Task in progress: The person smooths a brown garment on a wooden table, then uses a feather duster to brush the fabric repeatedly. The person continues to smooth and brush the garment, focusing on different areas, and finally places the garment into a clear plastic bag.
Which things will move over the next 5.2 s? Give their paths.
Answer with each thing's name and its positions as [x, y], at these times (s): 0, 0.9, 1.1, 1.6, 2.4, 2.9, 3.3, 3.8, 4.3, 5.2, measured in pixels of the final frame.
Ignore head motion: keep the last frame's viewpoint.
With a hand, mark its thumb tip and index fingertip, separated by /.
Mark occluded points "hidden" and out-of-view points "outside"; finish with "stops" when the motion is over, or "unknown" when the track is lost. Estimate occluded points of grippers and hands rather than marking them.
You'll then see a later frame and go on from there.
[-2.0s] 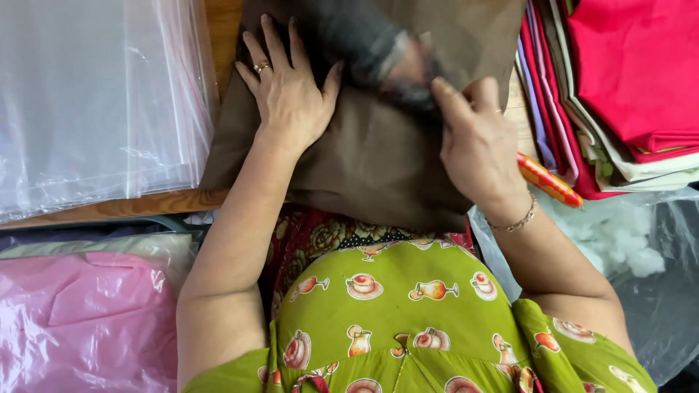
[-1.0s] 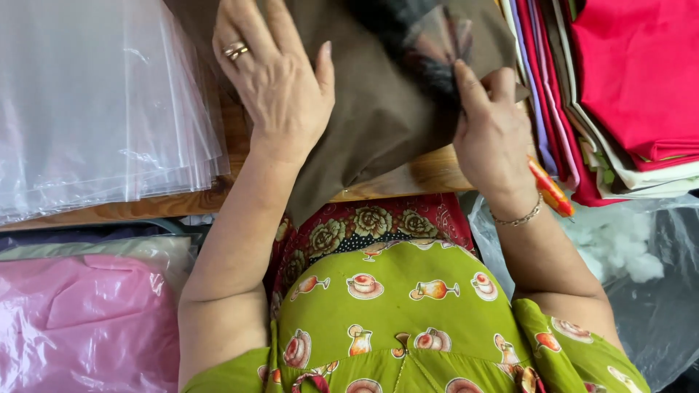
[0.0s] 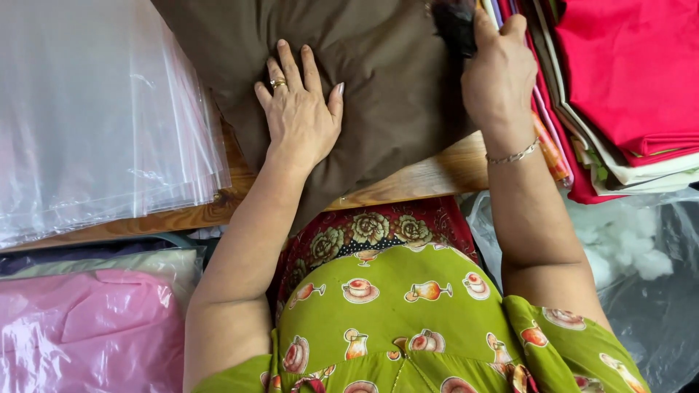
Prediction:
brown cushion: [344, 71] [353, 129] [344, 119] [349, 116] [326, 104] [371, 74] [373, 93] [373, 92] [376, 127] [368, 90]
feather duster with orange handle: [459, 20] [345, 89] [460, 21] [458, 33] [438, 45] [376, 78] [464, 53] [470, 50] [371, 101] [422, 40]
left hand: [338, 85]/[302, 48] [351, 92]/[309, 54] [351, 92]/[314, 37] [340, 82]/[308, 36] [205, 15]/outside [339, 116]/[271, 67] [359, 143]/[327, 118] [329, 97]/[305, 74] [339, 162]/[312, 167] [314, 96]/[306, 102]
right hand: [476, 59]/[472, 9] [421, 105]/[391, 71] [493, 65]/[472, 31] [492, 78]/[483, 46] [446, 87]/[475, 93] [424, 136]/[413, 95] [501, 94]/[491, 56] [505, 87]/[498, 54] [436, 147]/[412, 111] [454, 83]/[450, 53]

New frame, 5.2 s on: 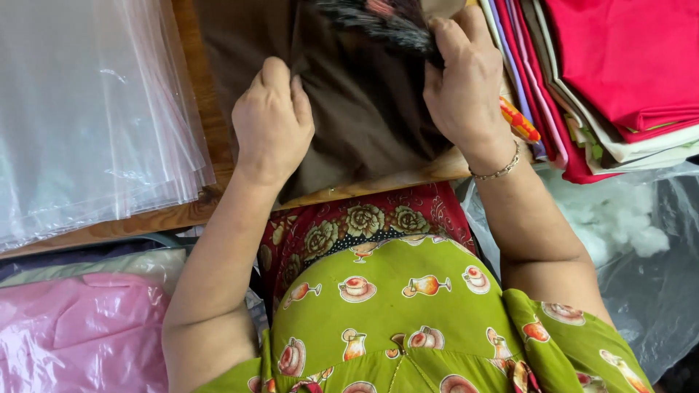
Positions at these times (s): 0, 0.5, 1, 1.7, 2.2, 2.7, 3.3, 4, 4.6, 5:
brown cushion: [349, 76] [342, 84] [348, 84] [349, 87] [344, 83] [343, 87] [345, 91] [349, 92] [350, 91] [354, 80]
feather duster with orange handle: [402, 20] [421, 8] outside outside [463, 3] [420, 39] [401, 69] [417, 74] [402, 40] [485, 17]
left hand: [293, 86]/[285, 93] [292, 42]/[263, 9] [329, 77]/[306, 29] [331, 74]/[300, 19] [302, 59]/outside [300, 59]/[231, 1] [289, 61]/[221, 5] [302, 54]/[236, 7] [317, 55]/[258, 14] [309, 42]/[276, 14]
right hand: [439, 65]/[432, 32] [442, 45]/outside [486, 28]/outside [500, 33]/outside [496, 53]/[487, 7] [472, 85]/[452, 43] [462, 112]/[438, 74] [472, 115]/[452, 79] [457, 67]/[434, 28] [522, 52]/[510, 10]

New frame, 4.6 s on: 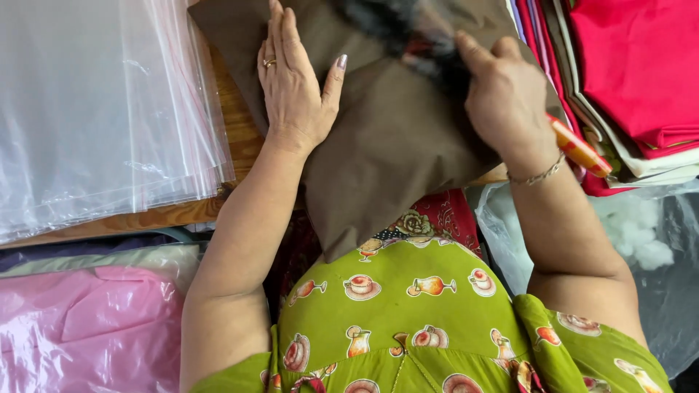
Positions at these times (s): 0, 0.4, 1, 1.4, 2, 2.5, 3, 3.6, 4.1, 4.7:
brown cushion: [374, 93] [377, 82] [377, 79] [392, 75] [437, 50] [512, 9] [413, 60] [389, 82] [397, 86] [404, 89]
feather duster with orange handle: [428, 44] [514, 25] [455, 35] [526, 18] [543, 76] [554, 73] [595, 24] [502, 17] [484, 14] [517, 25]
left hand: [342, 55]/[287, 11] [335, 42]/[303, 12] [334, 39]/[260, 8] [337, 52]/[262, 26] unknown
right hand: [483, 73]/[461, 33] [549, 62]/[540, 20] [505, 77]/[489, 35] [563, 64]/[551, 23] [603, 116]/[589, 85] [567, 86]/[567, 61] [613, 53]/[621, 2] [534, 48]/outside [523, 30]/[506, 9] [551, 46]/[534, 20]

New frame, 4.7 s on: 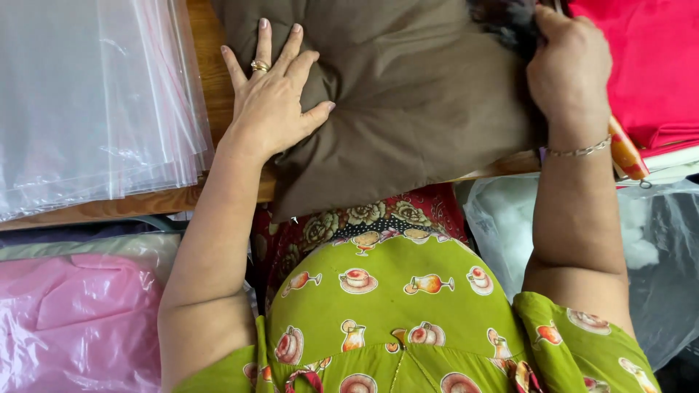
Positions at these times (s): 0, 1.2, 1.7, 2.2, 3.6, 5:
brown cushion: [393, 82] [378, 78] [386, 79] [397, 76] [391, 83] [355, 97]
feather duster with orange handle: [511, 20] [477, 25] [409, 55] [355, 115] [423, 53] [454, 34]
left hand: [329, 105]/[312, 57] [321, 75]/[255, 16] [318, 79]/[258, 27] [287, 82]/[269, 31] [306, 64]/[268, 16] [349, 29]/outside
right hand: [545, 43]/[529, 15] [512, 72]/[502, 25] [466, 108]/[442, 61] [434, 153]/[402, 106] [475, 106]/[458, 56] [494, 76]/[476, 22]

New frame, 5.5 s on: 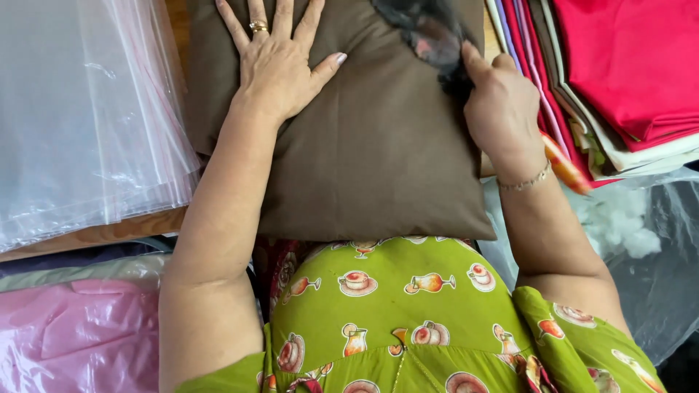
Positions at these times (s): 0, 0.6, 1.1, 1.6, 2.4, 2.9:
brown cushion: [344, 104] [337, 99] [336, 95] [335, 89] [329, 81] [325, 78]
feather duster with orange handle: [435, 38] [407, 1] outside [493, 36] stops
left hand: [342, 52]/outside [288, 16]/outside [298, 4]/outside [280, 9]/outside [294, 31]/outside [303, 28]/outside
right hand: [486, 88]/[466, 43] [460, 30]/outside [505, 49]/outside [364, 31]/outside [367, 5]/[378, 0] [317, 4]/outside

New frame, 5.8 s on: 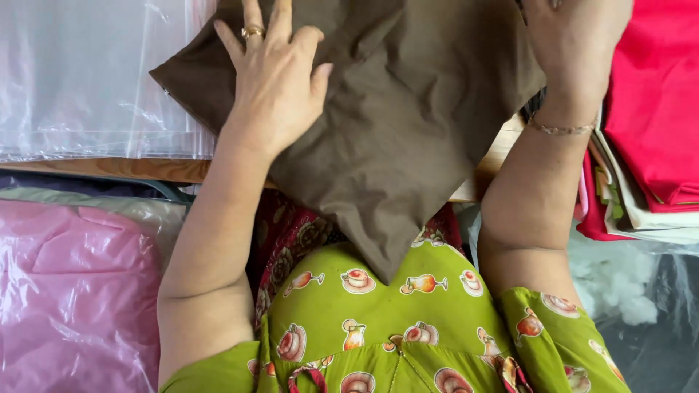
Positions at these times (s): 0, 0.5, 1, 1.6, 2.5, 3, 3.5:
brown cushion: [377, 93] [380, 81] [374, 64] [404, 105] [408, 99] [409, 98] [411, 86]
left hand: [326, 69]/[318, 49] [357, 119]/[371, 27] [355, 60]/[301, 6] [368, 74]/[355, 12] [366, 80]/[358, 24] [371, 73]/[357, 17] [375, 14]/outside
right hand: [476, 23]/[483, 7] [505, 52]/[527, 45] [434, 64]/[444, 14] [431, 74]/[432, 34] [389, 43]/[354, 31] [398, 21]/[384, 11] [401, 16]/outside

